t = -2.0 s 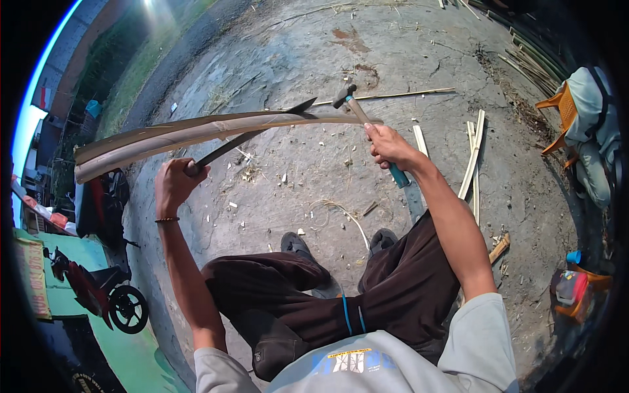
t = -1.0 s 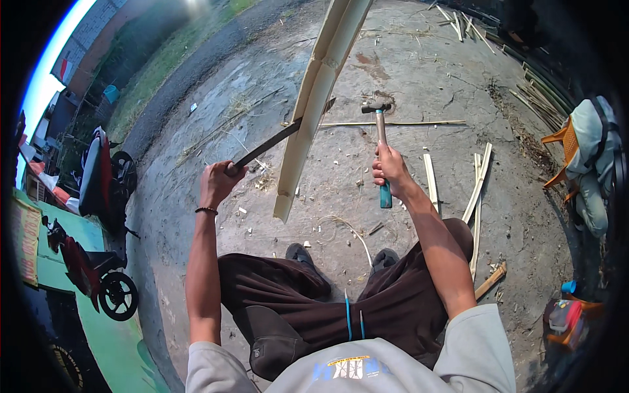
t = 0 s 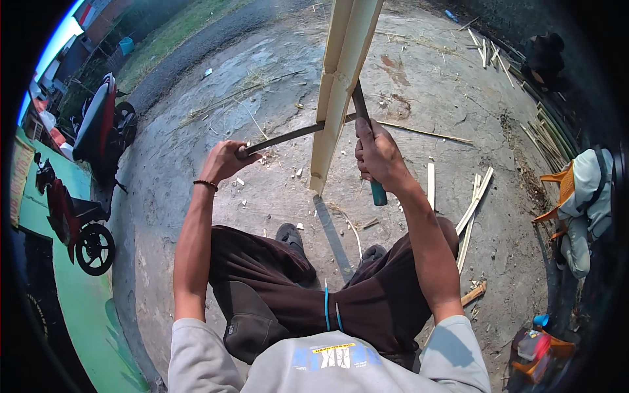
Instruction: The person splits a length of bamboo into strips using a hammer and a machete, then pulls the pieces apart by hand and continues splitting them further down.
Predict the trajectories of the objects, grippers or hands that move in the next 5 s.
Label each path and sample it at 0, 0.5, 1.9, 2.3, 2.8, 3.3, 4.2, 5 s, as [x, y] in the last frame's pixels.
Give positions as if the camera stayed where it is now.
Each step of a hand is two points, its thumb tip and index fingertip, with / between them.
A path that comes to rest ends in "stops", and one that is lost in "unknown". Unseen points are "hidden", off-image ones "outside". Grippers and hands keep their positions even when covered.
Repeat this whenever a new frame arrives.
partly split bamboo length: [341, 77] [284, 69] [293, 87] [298, 129] [300, 132] [289, 125] [346, 94] [333, 70]
machete: [290, 136] [262, 146] [263, 152] [262, 146] [266, 150] [265, 156] [300, 160] [299, 154]
hammer with teal grip: [368, 138] [339, 127] [339, 155] [340, 158] [339, 156] [343, 181] [373, 142] [353, 168]
left hand: [258, 154]/[240, 156] [219, 170]/[212, 171] [226, 166]/[219, 169] [222, 163]/[213, 166] [227, 171]/[220, 171] [231, 177]/[224, 179] [277, 183]/[266, 186] [285, 173]/[275, 175]
right hand: [359, 118]/[358, 137] [336, 134]/[338, 126] [336, 155]/[344, 160] [335, 148]/[346, 152] [333, 148]/[342, 155] [335, 168]/[345, 174] [366, 135]/[367, 151] [345, 167]/[354, 172]

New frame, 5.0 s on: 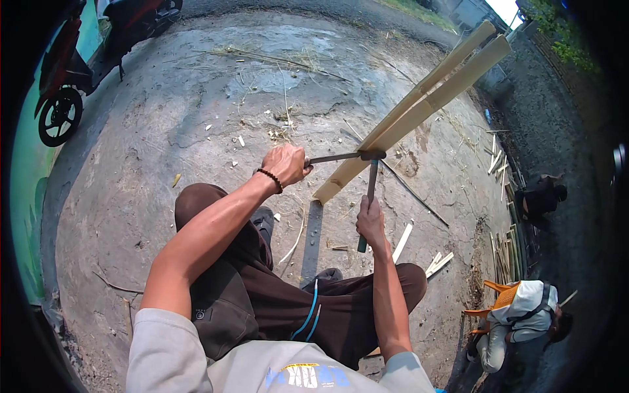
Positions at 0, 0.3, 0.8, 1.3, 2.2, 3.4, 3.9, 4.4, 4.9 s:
partly split bamboo length: [411, 113] [403, 122] [391, 111] [401, 117] [380, 125] [375, 151] [356, 159] [363, 162] [333, 192]
machete: [334, 157] [330, 156] [324, 153] [330, 157] [325, 160] [325, 167] [320, 166] [324, 174] [311, 178]
hammer with teal grip: [371, 196] [414, 166] [402, 176] [395, 183] [371, 192] [424, 178] [373, 186] [357, 205] [354, 211]
left hand: [311, 166]/[298, 161] [314, 164]/[294, 160] [306, 158]/[286, 159] [307, 165]/[289, 165] [299, 166]/[279, 165] [299, 175]/[282, 171] [298, 176]/[278, 174] [298, 180]/[280, 177] [294, 176]/[279, 174]
right hand: [365, 192]/[367, 200] [404, 171]/[397, 179] [397, 175]/[390, 188] [392, 181]/[388, 191] [367, 188]/[363, 199] [395, 183]/[387, 188] [375, 189]/[373, 196] [357, 195]/[357, 202] [352, 197]/[351, 212]

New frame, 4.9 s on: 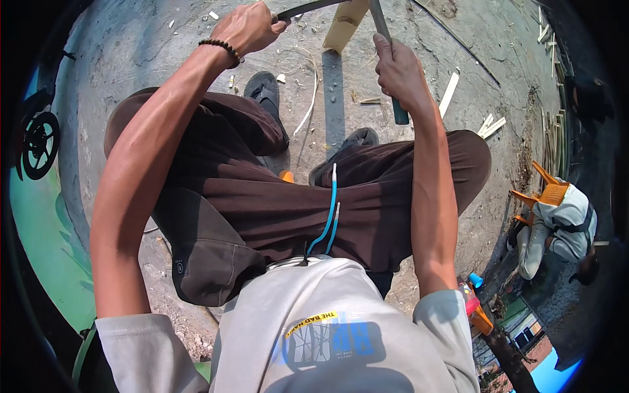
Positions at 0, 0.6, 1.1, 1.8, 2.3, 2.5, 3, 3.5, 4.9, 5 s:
partly split bamboo length: [348, 20] [345, 18] outside outside [348, 9] [347, 14] outside outside outside outside
machete: [307, 8] [276, 8] [308, 6] [303, 5] [303, 7] [307, 9] [319, 19] [306, 8] [307, 9] [313, 11]
hammer with teal grip: [386, 44] [401, 64] [376, 35] [436, 1] [468, 11] [372, 33] [376, 37] outside [481, 37] [483, 44]
left hand: [278, 12]/[257, 17] [278, 14]/[259, 20] [279, 21]/[248, 30] [272, 26]/[251, 32] [273, 28]/[255, 29] [287, 22]/[260, 27] [290, 30]/[273, 32] [277, 27]/[261, 30] [270, 21]/[251, 19] [274, 19]/[254, 18]
right hand: [379, 23]/[382, 45] [408, 7]/[397, 29] [373, 14]/[376, 26] outside/[410, 9] outside/[434, 1] [365, 30]/[374, 37] [371, 28]/[378, 42] outside/[402, 16] [480, 30]/[469, 21] [487, 32]/[470, 22]

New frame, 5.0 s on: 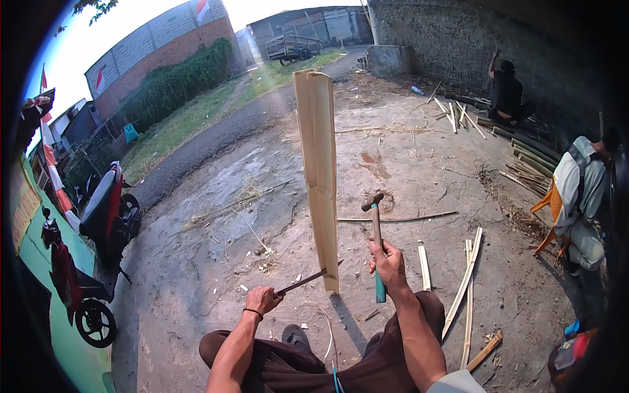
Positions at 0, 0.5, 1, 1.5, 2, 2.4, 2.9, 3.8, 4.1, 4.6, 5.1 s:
partly split bamboo length: [321, 187] [405, 207] [395, 194] [339, 208] [294, 209] [289, 224] [290, 236] [282, 242] [279, 244] [291, 236] [290, 235]
machete: [303, 282] [309, 284] [283, 302] [282, 290] [279, 275] [281, 260] [284, 257] [285, 235] [286, 227] [318, 242] [331, 251]
hammer with teal grip: [378, 246] [380, 248] [367, 278] [364, 233] [339, 242] [359, 287] [351, 290] [343, 284] [363, 261] [358, 270] [352, 276]
left hand: [283, 295]/[271, 296] [293, 291]/[276, 292] [382, 280]/[337, 223] [354, 247]/[315, 208] [307, 206]/[286, 196] [278, 180]/[271, 179] [264, 171]/[254, 168] unknown
right hand: [371, 240]/[366, 239] [377, 246]/[375, 248] [355, 245]/[357, 236] [343, 234]/[349, 234] [329, 238]/[325, 241] [354, 283]/[359, 290] [347, 293]/[356, 295] [347, 288]/[357, 296] [359, 265]/[368, 280] [356, 274]/[364, 274] [354, 278]/[361, 279]

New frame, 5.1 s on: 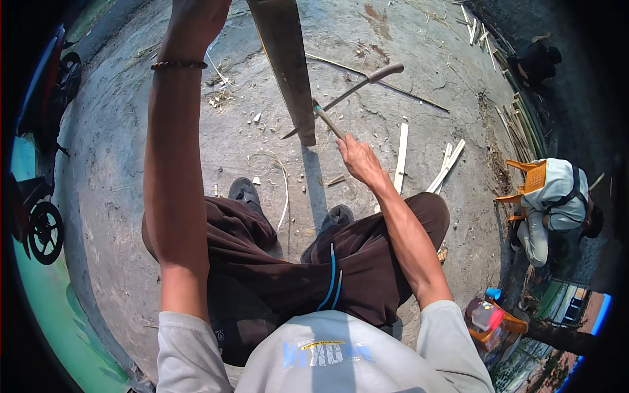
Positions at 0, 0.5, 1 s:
partly split bamboo length: [285, 54] [290, 42] [291, 51]
machete: [346, 94] [329, 91] [321, 94]

